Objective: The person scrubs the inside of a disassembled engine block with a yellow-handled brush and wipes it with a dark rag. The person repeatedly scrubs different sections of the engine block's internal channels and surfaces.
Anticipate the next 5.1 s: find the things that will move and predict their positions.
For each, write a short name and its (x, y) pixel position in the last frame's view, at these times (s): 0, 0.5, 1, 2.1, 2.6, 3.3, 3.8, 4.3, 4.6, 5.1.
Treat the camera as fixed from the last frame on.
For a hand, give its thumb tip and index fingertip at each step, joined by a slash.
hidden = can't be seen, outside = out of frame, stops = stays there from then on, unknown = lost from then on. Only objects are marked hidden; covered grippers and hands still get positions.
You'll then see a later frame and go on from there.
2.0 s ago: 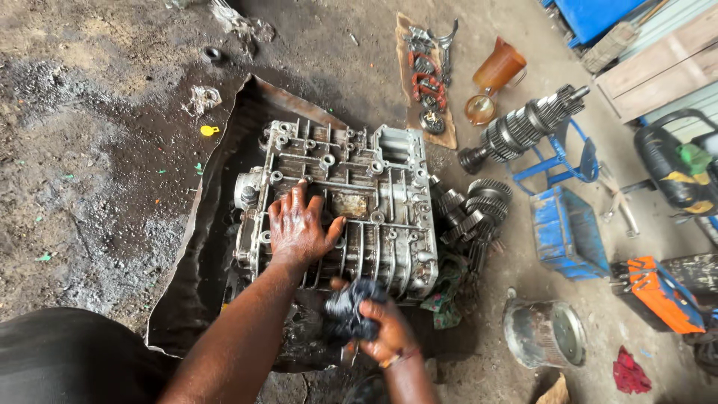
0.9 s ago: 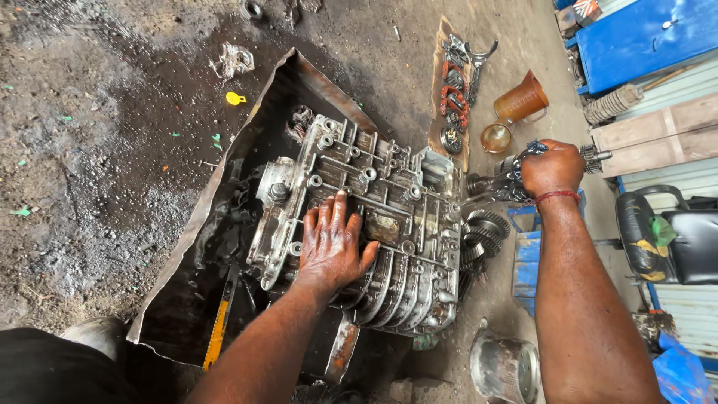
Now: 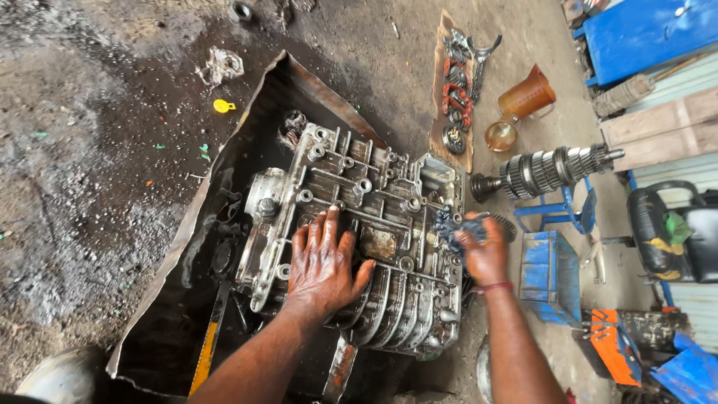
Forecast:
dark blue rag: (458, 229) (459, 167) (456, 231) (444, 335) (459, 323) (441, 296) (385, 324) (351, 313) (338, 336) (330, 345)
yellow-handled scraping blade: (211, 337) (211, 337) (211, 337) (211, 337) (211, 337) (211, 337) (211, 337) (211, 337) (211, 337) (242, 354)
left hand: (370, 265)/(345, 233) (374, 260)/(350, 226) (374, 261)/(349, 230) (338, 348)/(338, 269) (349, 339)/(334, 274) (347, 347)/(340, 281) (358, 338)/(335, 295) (341, 306)/(337, 297) (307, 318)/(299, 304) (252, 322)/(244, 303)
right hand: (461, 229)/(473, 218) (461, 160)/(472, 161) (460, 234)/(458, 239) (439, 326)/(451, 321) (458, 317)/(471, 309) (403, 302)/(433, 266) (374, 339)/(400, 313) (347, 332)/(351, 314) (340, 342)/(348, 324) (347, 343)/(347, 335)

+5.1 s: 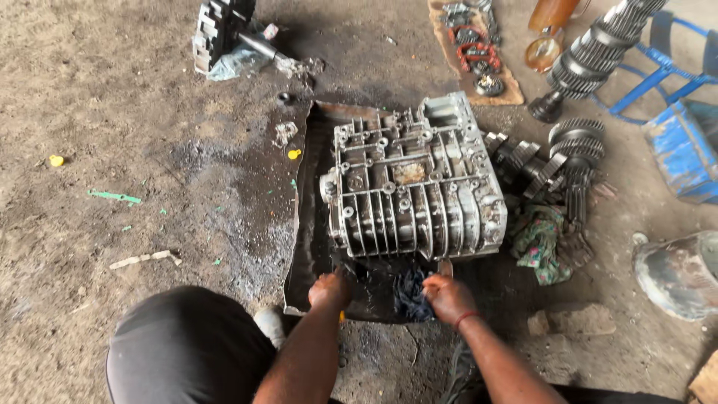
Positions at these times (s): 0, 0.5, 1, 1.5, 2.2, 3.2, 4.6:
yellow-handled scraping blade: (341, 303) (400, 290) (431, 262) (463, 235) (480, 222) (430, 177) (459, 224)
left hand: (346, 286)/(340, 278) (393, 280)/(392, 284) (408, 271)/(410, 264) (405, 252)/(406, 252) (419, 244)/(415, 245) (381, 225)/(339, 193) (369, 238)/(351, 226)
right hand: (425, 290)/(425, 286) (405, 306)/(406, 285) (427, 266)/(424, 263) (481, 226)/(477, 222) (427, 239)/(424, 235) (419, 192)/(415, 191) (425, 240)/(421, 236)

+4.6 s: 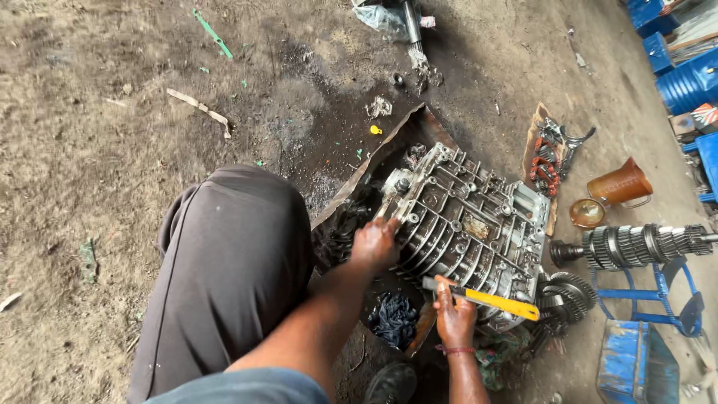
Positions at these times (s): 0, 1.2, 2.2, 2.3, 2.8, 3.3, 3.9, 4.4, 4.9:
left hand: (405, 248)/(395, 224) (390, 225)/(385, 223) (391, 215)/(390, 215) (392, 216)/(390, 216) (393, 211)/(389, 212) (396, 210)/(393, 211) (393, 214)/(391, 216) (397, 217)/(390, 216) (391, 216)/(390, 214)
right hand: (442, 286)/(439, 279) (476, 277)/(496, 259) (476, 276)/(496, 258) (476, 277)/(496, 259) (476, 278)/(495, 260) (477, 277)/(496, 259) (476, 277)/(497, 260) (473, 282)/(494, 265) (472, 285)/(494, 267)

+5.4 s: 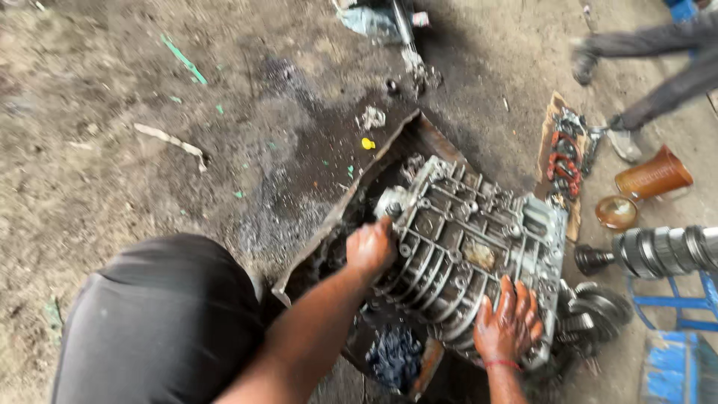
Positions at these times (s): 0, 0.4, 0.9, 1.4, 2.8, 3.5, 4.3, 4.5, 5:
left hand: (387, 233)/(388, 233) (380, 224)/(371, 224) (399, 223)/(395, 221) (390, 219)/(397, 215) (391, 213)/(397, 206) (399, 197)/(408, 190) (399, 211)/(400, 207) (405, 207)/(407, 200) (399, 212)/(402, 207)

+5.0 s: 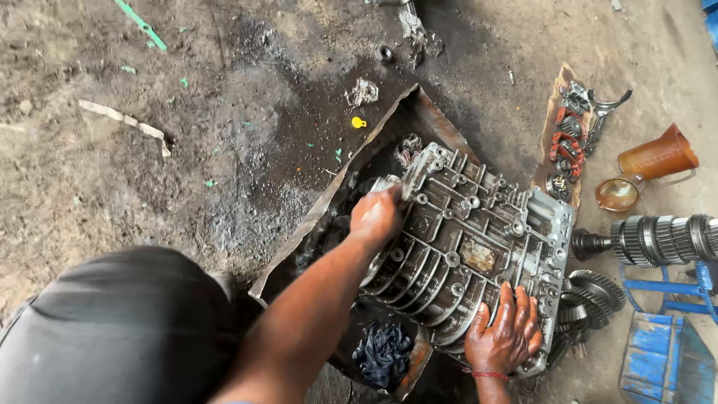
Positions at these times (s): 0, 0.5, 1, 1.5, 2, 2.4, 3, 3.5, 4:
dark blue rag: (384, 355) (384, 355) (384, 355) (384, 355) (384, 355) (384, 355) (376, 324) (349, 335) (412, 250)
yellow-handled scraping blade: hidden hidden hidden (323, 251) (322, 263) (332, 242) (301, 286) (316, 268) hidden
left hand: (395, 206)/(398, 200) (394, 202)/(395, 201) (387, 206)/(388, 197) (379, 206)/(373, 199) (383, 210)/(372, 205) (385, 197)/(376, 191) (314, 238)/(301, 230) (333, 226)/(322, 226) (366, 199)/(371, 184)
right hand: (481, 306)/(506, 286) (482, 306)/(507, 286) (472, 300)/(498, 280) (469, 297)/(499, 278) (479, 303)/(514, 284) (476, 303)/(511, 284) (384, 329)/(395, 321) (349, 342)/(362, 318) (420, 253)/(431, 227)

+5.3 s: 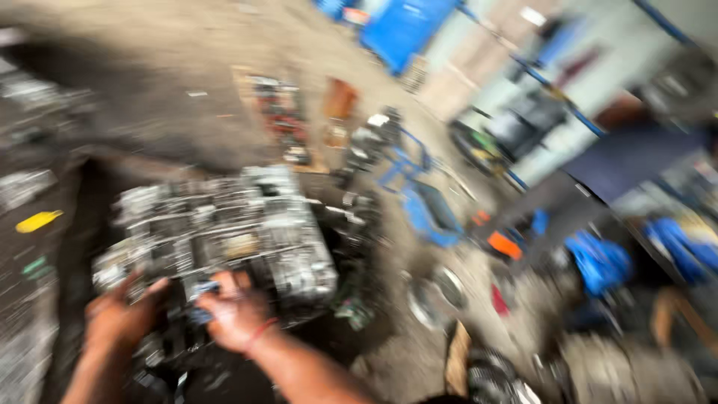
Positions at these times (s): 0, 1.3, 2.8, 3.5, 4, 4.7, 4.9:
dark blue rag: (206, 297) (197, 265) (139, 286) (225, 402) (236, 390) stops
yellow-handled scraping blade: hidden hidden (149, 382) (206, 350) (241, 329) (235, 330) hidden
left hand: (167, 286)/(141, 276) (169, 305)/(161, 312) (158, 300)/(152, 315) (157, 291)/(163, 298) (216, 284)/(217, 288) (214, 298)/(221, 318) (187, 299)/(179, 309)
right hand: (210, 324)/(199, 305) (217, 242)/(208, 235) (174, 289)/(159, 276) (247, 363)/(244, 350) (252, 356)/(251, 343) (241, 357)/(236, 327) (258, 333)/(252, 310)

